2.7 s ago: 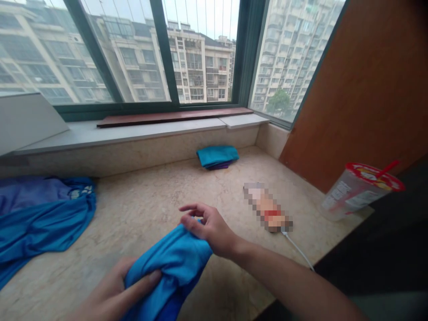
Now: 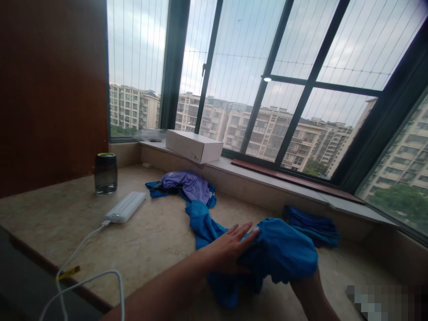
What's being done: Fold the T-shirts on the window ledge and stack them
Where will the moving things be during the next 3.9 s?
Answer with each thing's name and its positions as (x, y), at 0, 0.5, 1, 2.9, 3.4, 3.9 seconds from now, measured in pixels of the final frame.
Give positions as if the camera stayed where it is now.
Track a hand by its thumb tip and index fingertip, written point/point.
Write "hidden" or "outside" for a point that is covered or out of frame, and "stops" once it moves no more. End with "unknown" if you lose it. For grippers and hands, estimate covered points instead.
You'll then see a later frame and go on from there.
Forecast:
blue T-shirt with white print: (257, 254) (261, 257) (264, 259) (230, 190) (217, 216) (207, 239)

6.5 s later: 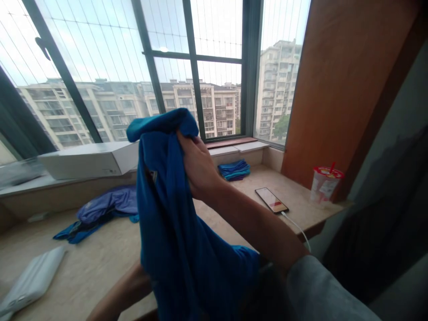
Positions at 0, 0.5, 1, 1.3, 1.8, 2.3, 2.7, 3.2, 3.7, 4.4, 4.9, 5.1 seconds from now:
blue T-shirt with white print: hidden (178, 245) (192, 245) (198, 246) (201, 242) (200, 242) (199, 245) (201, 245) (200, 245) (198, 239) stops

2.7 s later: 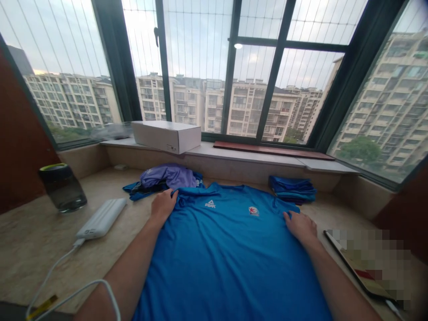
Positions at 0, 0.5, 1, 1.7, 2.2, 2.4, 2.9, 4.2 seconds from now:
blue T-shirt with white print: (227, 254) (230, 256) (230, 256) (231, 246) (232, 246) (230, 247) (233, 243) (229, 225)
left hand: (178, 190)/(177, 196) (207, 201)/(209, 204) (209, 200)/(217, 191) (208, 187)/(207, 190) (209, 195)/(214, 195) (208, 185)/(210, 186) (217, 196)/(215, 190) (206, 162)/(206, 160)
right hand: (285, 213)/(289, 213) (288, 216)/(291, 220) (292, 205)/(291, 209) (297, 209)/(298, 211) (290, 199)/(286, 198) (285, 211)/(287, 206) (290, 203)/(287, 203) (263, 173)/(263, 171)

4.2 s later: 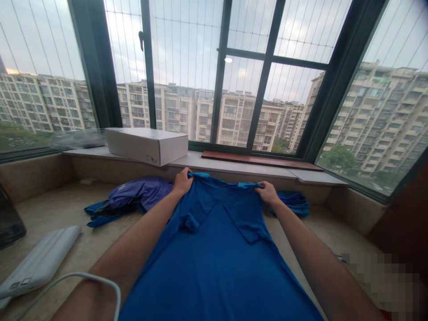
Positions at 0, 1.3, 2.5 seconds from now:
blue T-shirt with white print: (217, 254) (217, 281) outside
left hand: (192, 177)/(193, 174) (180, 196)/(186, 194) outside
right hand: (256, 188)/(255, 185) (276, 210)/(272, 206) (272, 283)/(256, 262)

